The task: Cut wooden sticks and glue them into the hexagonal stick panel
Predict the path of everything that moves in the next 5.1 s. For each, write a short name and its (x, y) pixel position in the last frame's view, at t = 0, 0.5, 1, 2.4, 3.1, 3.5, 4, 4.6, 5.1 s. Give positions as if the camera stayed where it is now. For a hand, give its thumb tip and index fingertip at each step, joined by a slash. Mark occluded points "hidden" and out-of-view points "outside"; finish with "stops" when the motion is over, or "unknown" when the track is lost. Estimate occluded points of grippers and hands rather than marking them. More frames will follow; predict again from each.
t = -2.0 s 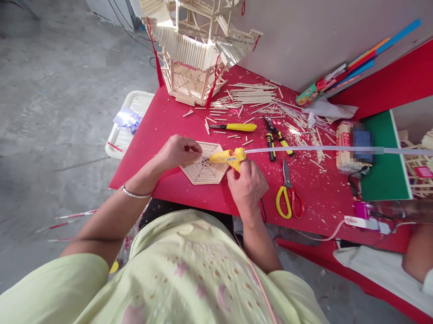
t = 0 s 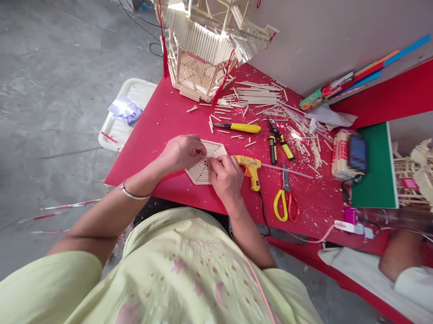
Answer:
yellow hot glue gun: (250, 167) (250, 167) (250, 167) (250, 167) (250, 167) (250, 167) (250, 167) (249, 166) (258, 155)
left hand: (202, 155)/(204, 157) (202, 156)/(205, 158) (204, 157)/(206, 159) (206, 159)/(206, 158) (206, 158)/(206, 158) (206, 158)/(205, 159) (208, 151)/(205, 152) (179, 136)/(183, 134) (179, 146)/(187, 137)
right hand: (214, 163)/(208, 160) (210, 162)/(209, 156) (213, 163)/(211, 160) (216, 172)/(210, 169) (215, 172)/(211, 170) (215, 171)/(210, 169) (214, 172)/(209, 166) (253, 181)/(259, 172) (252, 171)/(254, 164)

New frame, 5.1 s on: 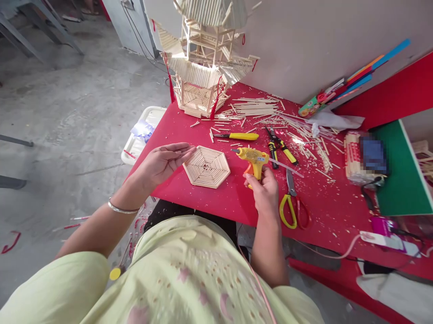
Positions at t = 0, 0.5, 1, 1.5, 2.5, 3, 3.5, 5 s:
yellow hot glue gun: (254, 159) (235, 155) (229, 155) stops
left hand: (182, 153)/(188, 145) (191, 153)/(187, 155) (194, 162)/(188, 166) (189, 159)/(186, 161) (201, 164)/(201, 165) (198, 166)/(199, 167) (201, 163)/(202, 165) (204, 165)/(205, 167)
right hand: (249, 174)/(252, 168) (228, 167)/(242, 159) (233, 165)/(237, 156) (235, 166)/(236, 158) (237, 167)/(236, 159) stops

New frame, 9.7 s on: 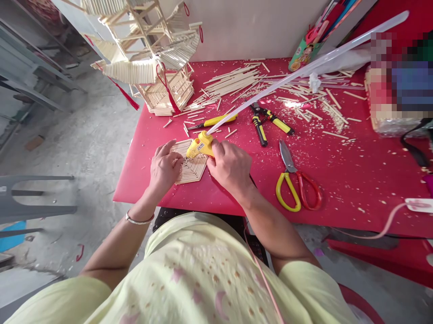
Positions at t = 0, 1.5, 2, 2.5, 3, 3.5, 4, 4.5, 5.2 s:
left hand: (181, 160)/(183, 160) (178, 167)/(181, 168) (172, 140)/(174, 140) (178, 154)/(181, 155) (182, 157)/(184, 157) stops

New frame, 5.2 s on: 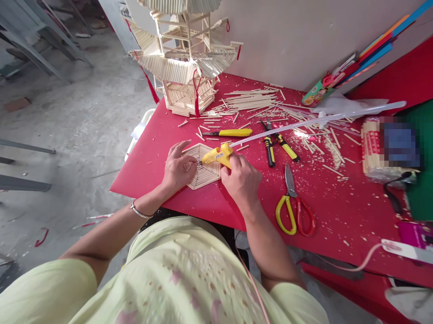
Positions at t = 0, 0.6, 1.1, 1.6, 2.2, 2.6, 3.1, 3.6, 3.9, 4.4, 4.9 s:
yellow hot glue gun: (220, 154) (219, 154) (217, 155) (218, 154) (219, 153) (219, 153) (257, 161) (278, 177) (292, 183) (291, 187) (291, 187)
left hand: (195, 162)/(197, 163) (193, 163)/(197, 162) (193, 163)/(198, 162) (192, 164)/(198, 162) (192, 163)/(197, 162) (192, 163)/(197, 162) (178, 151)/(183, 150) (179, 138)/(182, 142) (187, 139)/(178, 147) (197, 128)/(196, 132) (255, 99)/(243, 105)
right hand: (230, 165)/(229, 157) (229, 165)/(228, 156) (228, 166)/(227, 155) (228, 165)/(227, 154) (229, 164)/(228, 154) (229, 164)/(228, 154) (251, 171)/(264, 165) (274, 183)/(285, 187) (288, 189)/(300, 191) (300, 191)/(297, 183) (334, 153)/(319, 155)

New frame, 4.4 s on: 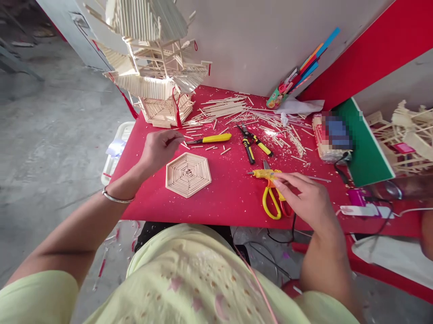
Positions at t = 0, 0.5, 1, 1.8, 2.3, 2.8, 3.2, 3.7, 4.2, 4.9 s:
short wooden stick: hidden hidden hidden hidden (272, 125) (268, 122) (266, 119) (272, 119) (271, 122) (217, 146)
left hand: (183, 139)/(183, 143) (231, 110)/(222, 116) (236, 131)/(237, 134) unknown
right hand: (278, 181)/(275, 175) (296, 147)/(287, 150) (303, 142)/(297, 143) (284, 136)/(278, 136) (277, 130)/(273, 132) (277, 124)/(272, 125) (282, 125)/(276, 125) (295, 126)/(290, 125) (286, 126)/(281, 126) (226, 160)/(223, 163)

